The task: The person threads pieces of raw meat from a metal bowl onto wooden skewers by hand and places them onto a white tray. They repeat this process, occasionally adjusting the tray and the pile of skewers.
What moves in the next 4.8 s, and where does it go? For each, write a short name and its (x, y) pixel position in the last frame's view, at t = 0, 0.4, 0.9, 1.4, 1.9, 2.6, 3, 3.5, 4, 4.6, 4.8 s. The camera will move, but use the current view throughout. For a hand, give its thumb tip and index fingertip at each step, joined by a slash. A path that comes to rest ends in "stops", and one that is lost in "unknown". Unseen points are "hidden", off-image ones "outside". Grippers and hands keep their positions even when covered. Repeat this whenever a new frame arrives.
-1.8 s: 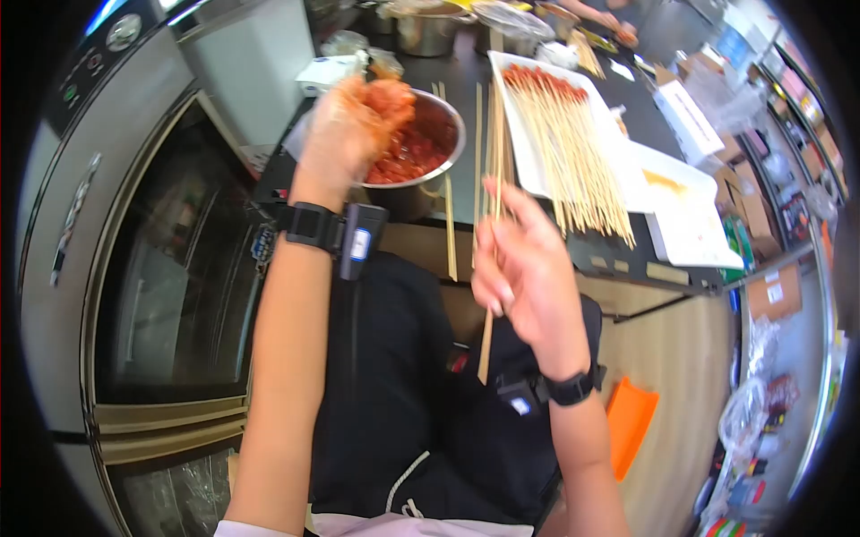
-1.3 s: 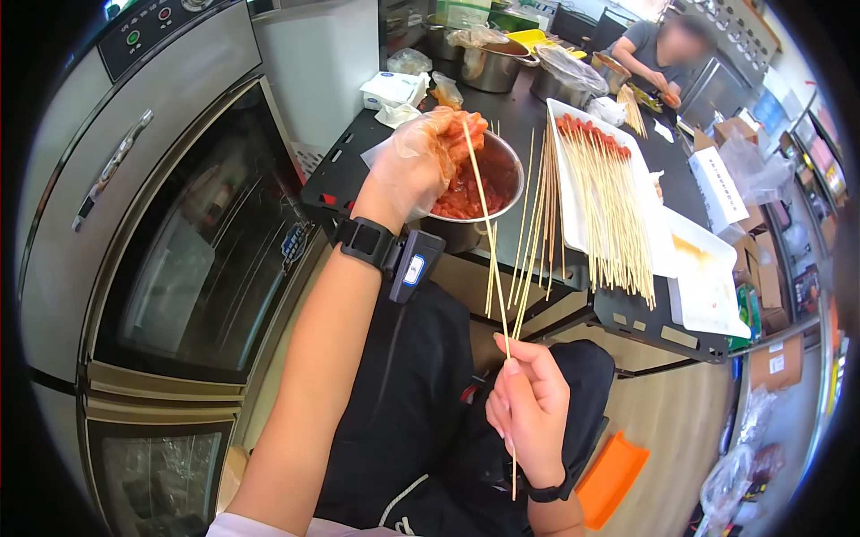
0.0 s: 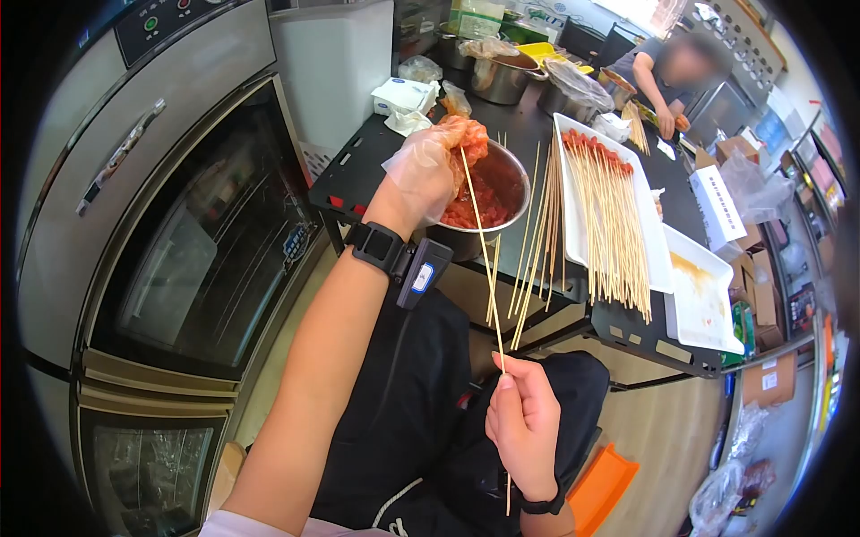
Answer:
wooden skewer: (497, 329) (500, 328) (487, 322) (492, 319) (459, 317) (453, 298) (491, 268) (640, 236) hidden hidden hidden
piece of raw meat: (466, 138) (471, 140) (468, 144) (463, 144) (458, 143) (454, 143) (489, 118) (629, 161) hidden hidden hidden
left hand: (460, 122)/(472, 121) (462, 124)/(476, 123) (465, 129)/(476, 131) (459, 126)/(469, 130) (447, 127)/(460, 128) (443, 122)/(457, 129) (444, 107)/(473, 131) (448, 110)/(468, 130) (473, 144)/(473, 157) (473, 214)/(463, 214) (449, 222)/(455, 218)
right hand: (499, 382)/(493, 363) (498, 377)/(491, 360) (493, 359)/(491, 343) (492, 365)/(496, 344) (447, 357)/(463, 329) (445, 332)/(456, 309) (487, 301)/(492, 284) (641, 236)/(641, 224) (636, 226)/(637, 219) (521, 218)/(525, 222) (521, 214)/(525, 222)

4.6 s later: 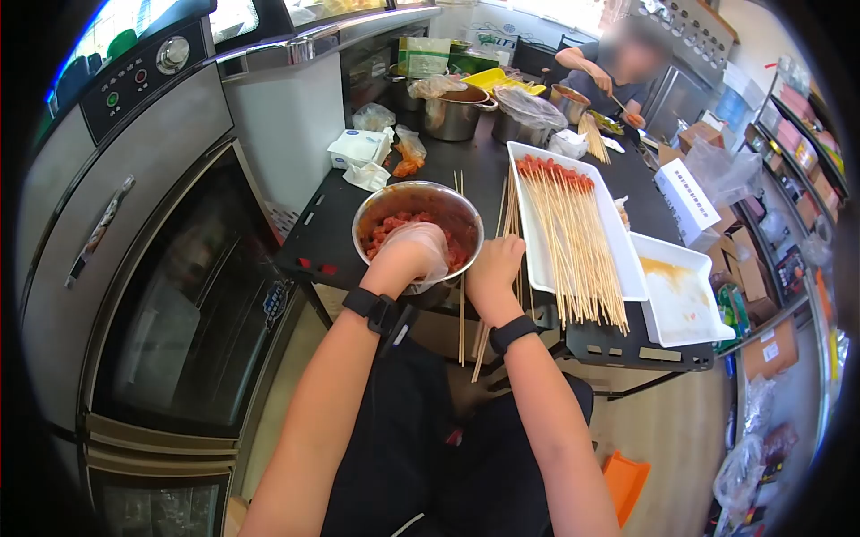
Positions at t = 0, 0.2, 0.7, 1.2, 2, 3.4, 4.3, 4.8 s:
wooden skewer: hidden (493, 276) (545, 233) (529, 272) (490, 349) (438, 360) (483, 344) (606, 245)
piece of raw meat: hidden hidden (427, 208) (427, 206) (438, 215) (427, 204) (457, 203) (584, 164)
left hand: (433, 261)/(423, 261) (411, 271)/(417, 266) (422, 213)/(421, 218) (431, 199)/(439, 194) (429, 194)/(441, 198) (422, 191)/(428, 190) (432, 212)/(439, 200) (437, 203)/(444, 198)
right hand: (483, 255)/(488, 258) (482, 252)/(487, 258) (542, 226)/(540, 210) (536, 282)/(521, 263) (495, 318)/(480, 298) (435, 321)/(434, 298) (481, 303)/(472, 283) (594, 207)/(594, 205)

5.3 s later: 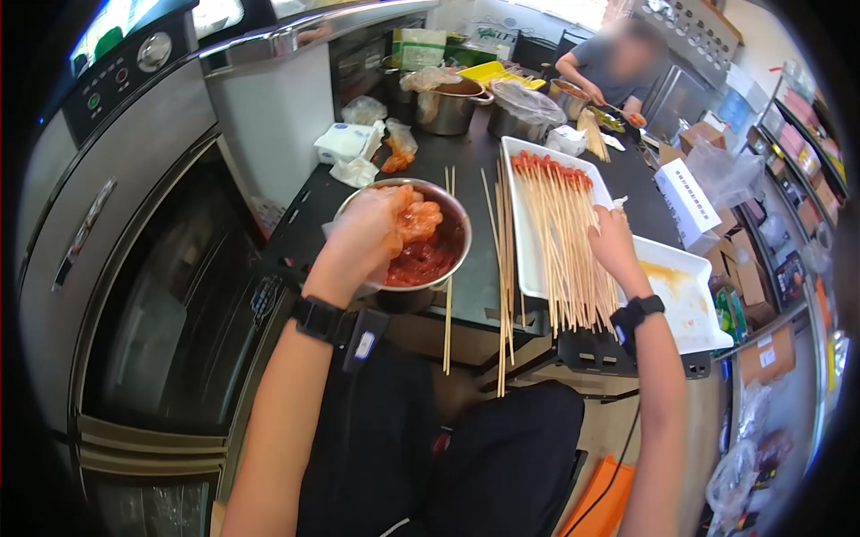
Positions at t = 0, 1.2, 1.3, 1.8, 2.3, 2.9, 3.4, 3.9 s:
wooden skewer: hidden hidden (504, 267) (527, 252) (490, 329) (465, 363) (458, 365) (454, 363)
piece of raw meat: hidden (415, 202) (416, 202) (412, 200) (417, 203) (406, 190) stops
left hand: (407, 190)/(423, 197) (410, 187)/(421, 189) (408, 186)/(421, 188) (411, 186)/(421, 187) (405, 188)/(417, 189) (395, 181)/(405, 175) (395, 177)/(402, 178) (406, 179)/(411, 183)
right hand: (594, 228)/(596, 210) (471, 236)/(481, 239) (470, 238)/(479, 242) (521, 206)/(512, 209) (486, 298)/(470, 268) (453, 330)/(441, 313) (445, 334)/(439, 316) (446, 330)/(441, 312)

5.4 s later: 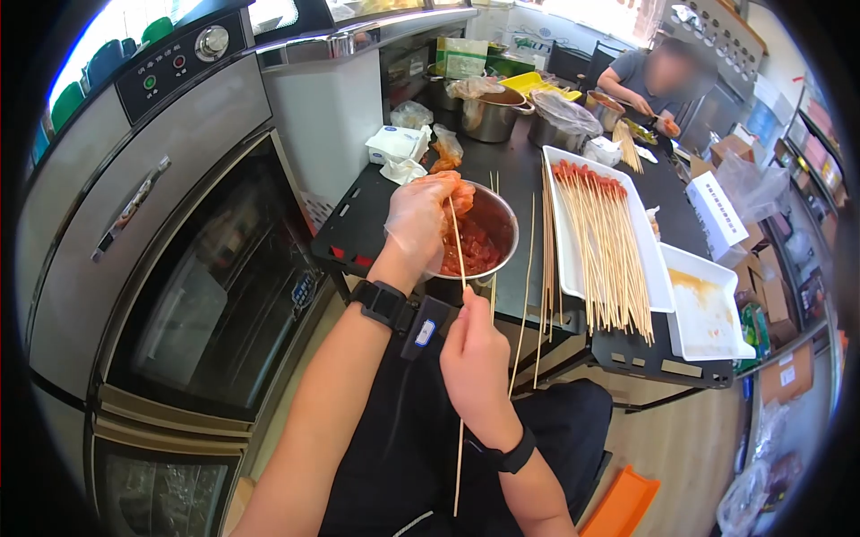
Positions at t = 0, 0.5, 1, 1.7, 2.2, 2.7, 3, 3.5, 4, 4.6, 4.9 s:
wooden skewer: (466, 349) (438, 347) (460, 360) (461, 356) (468, 339) (468, 336) (468, 335) (470, 327) (471, 335) (565, 328) (647, 264)
piece of raw meat: (454, 189) (443, 185) (445, 188) (445, 185) (446, 181) (452, 184) (454, 183) (456, 170) (452, 182) (560, 186) (627, 178)
left hand: (449, 177)/(456, 177) (439, 171)/(443, 171) (444, 172)/(443, 172) (441, 171)/(444, 175) (447, 173)/(462, 180) (439, 170)/(463, 180) (452, 173)/(470, 188) (439, 160)/(470, 169) (448, 166)/(462, 171) (456, 155)/(477, 187) (455, 153)/(475, 187)
right hand: (460, 317)/(467, 291) (434, 312)/(442, 287) (454, 299)/(458, 291) (452, 299)/(457, 299) (463, 307)/(466, 303) (463, 305)/(467, 303) (462, 299)/(466, 292) (465, 282)/(470, 284) (464, 294)/(470, 296) (566, 267)/(567, 252) (639, 227)/(636, 214)

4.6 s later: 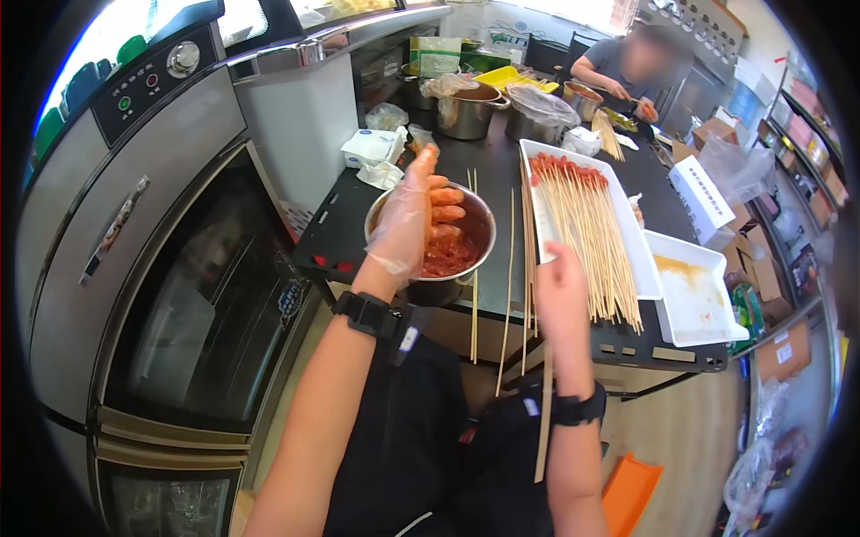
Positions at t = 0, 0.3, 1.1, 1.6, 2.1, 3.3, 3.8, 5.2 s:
wooden skewer: (548, 322) (631, 252) hidden hidden hidden hidden hidden hidden
wooden skewer: (509, 293) (509, 293) (509, 293) (509, 293) (520, 277) (511, 345) (500, 355) (485, 362)
piece of raw meat: (535, 180) (607, 167) hidden hidden hidden hidden hidden hidden
left hand: (426, 155)/(450, 186) (425, 154)/(449, 187) (451, 173)/(460, 197) (448, 244)/(443, 241) (450, 260)/(443, 258) (441, 209)/(447, 194) (435, 182)/(444, 178) (435, 181)/(448, 181)
right hand: (546, 261)/(546, 246) (621, 216)/(617, 202) (607, 233)/(607, 233) (550, 249)/(555, 247) (505, 267)/(506, 265) (505, 312)/(494, 289) (487, 327)/(478, 300) (475, 334)/(471, 305)

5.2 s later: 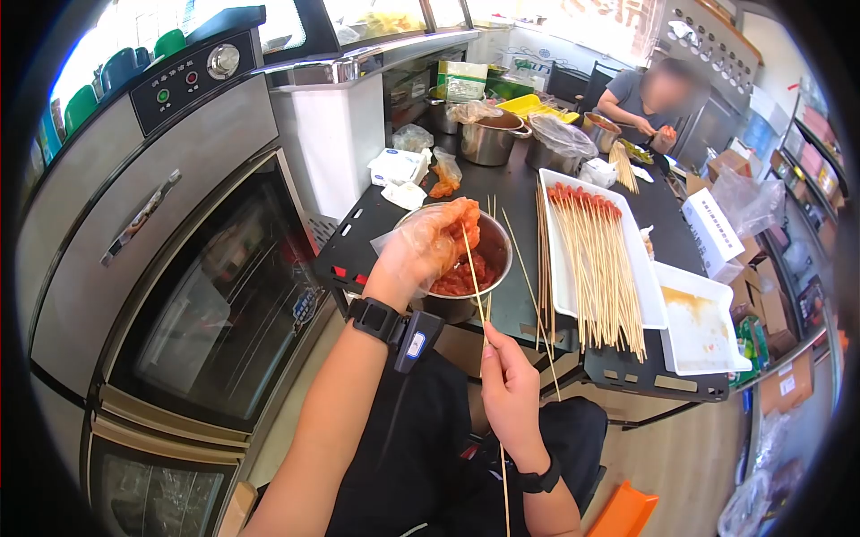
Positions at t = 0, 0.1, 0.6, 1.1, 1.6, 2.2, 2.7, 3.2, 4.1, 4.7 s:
wooden skewer: (494, 376) (495, 376) (496, 376) (504, 379) (501, 379) (499, 377) (503, 376) (492, 357) (489, 351) (501, 347)
right hand: (486, 351)/(485, 324) (486, 351)/(485, 324) (489, 353)/(489, 324) (495, 353)/(494, 326) (491, 353)/(491, 327) (488, 345)/(486, 324) (487, 342)/(483, 325) (481, 337)/(482, 313) (479, 324)/(480, 302) (490, 322)/(499, 287)

